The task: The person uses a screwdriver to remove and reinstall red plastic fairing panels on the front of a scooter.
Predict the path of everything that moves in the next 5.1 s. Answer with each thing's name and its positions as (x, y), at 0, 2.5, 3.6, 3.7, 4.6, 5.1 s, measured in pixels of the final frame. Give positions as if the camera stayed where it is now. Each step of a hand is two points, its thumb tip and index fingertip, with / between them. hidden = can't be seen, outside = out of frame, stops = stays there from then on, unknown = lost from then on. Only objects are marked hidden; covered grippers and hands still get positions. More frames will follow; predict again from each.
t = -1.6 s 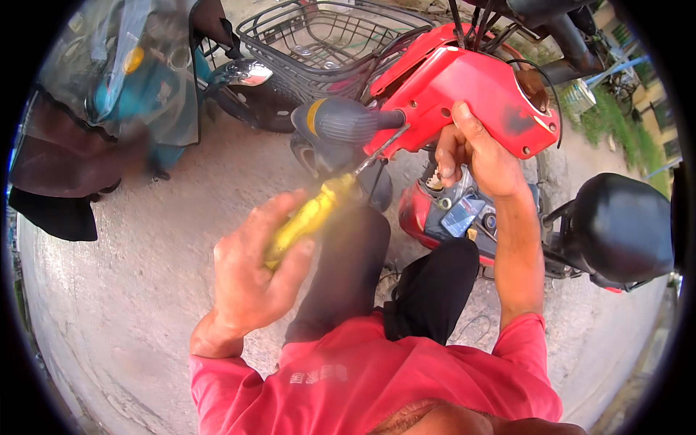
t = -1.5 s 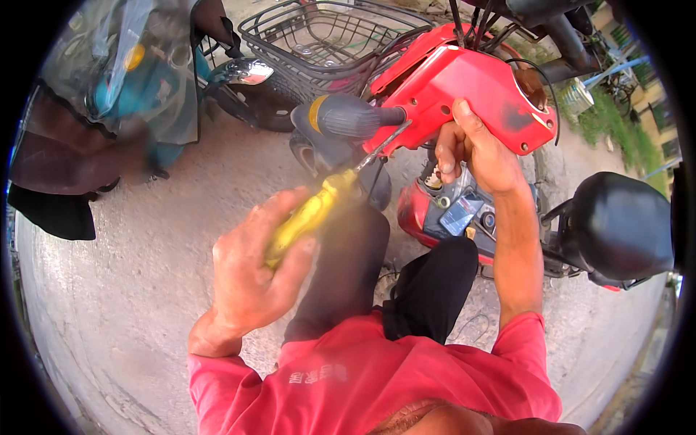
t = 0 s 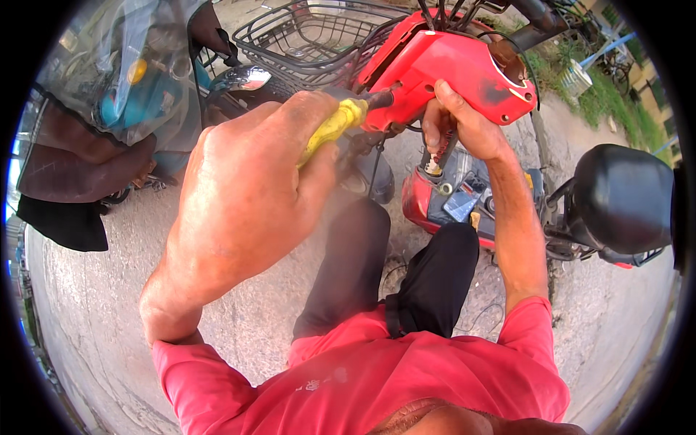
yellow-handled screwdriver: (339, 122) (334, 129) (317, 146) (315, 145) (286, 148) (289, 152)
red plastic fairing panel: (451, 78) (452, 80) (443, 73) (443, 71) (379, 111) (385, 119)
left hand: (313, 149)/(317, 108) (321, 155)/(314, 127) (303, 178)/(290, 149) (300, 178)/(287, 149) (281, 176)/(264, 152) (283, 179)/(269, 147)
right hand: (441, 78)/(434, 132) (424, 82)/(416, 114) (476, 108)/(421, 110) (468, 107)/(417, 103) (354, 171)/(392, 81) (359, 169)/(391, 89)

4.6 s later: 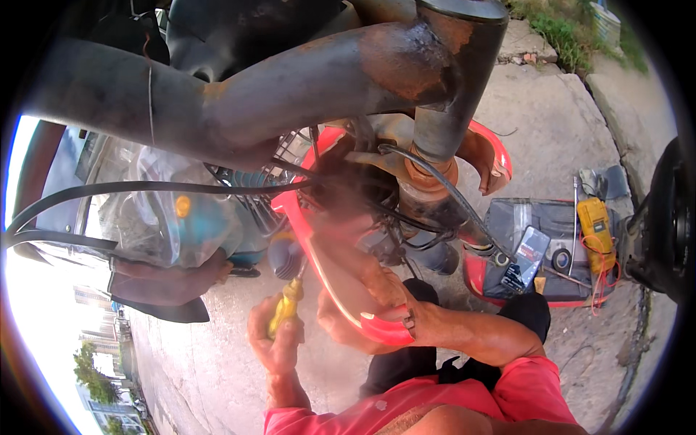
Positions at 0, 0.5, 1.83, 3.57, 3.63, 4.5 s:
yellow-handled screwdriver: (291, 293) (294, 296) (294, 300) (281, 300) (287, 308) (270, 283)
red plastic fairing panel: (339, 266) (350, 271) (356, 274) (319, 246) (323, 246) (295, 209)
left hand: (286, 322)/(276, 298) (290, 322)/(276, 295) (292, 322)/(282, 298) (302, 313)/(288, 289) (291, 316)/(279, 292) (266, 308)/(256, 281)
right hand: (336, 320)/(326, 246) (338, 320)/(337, 246) (349, 317)/(326, 247) (380, 301)/(358, 221) (366, 304)/(347, 227) (446, 347)/(447, 333)

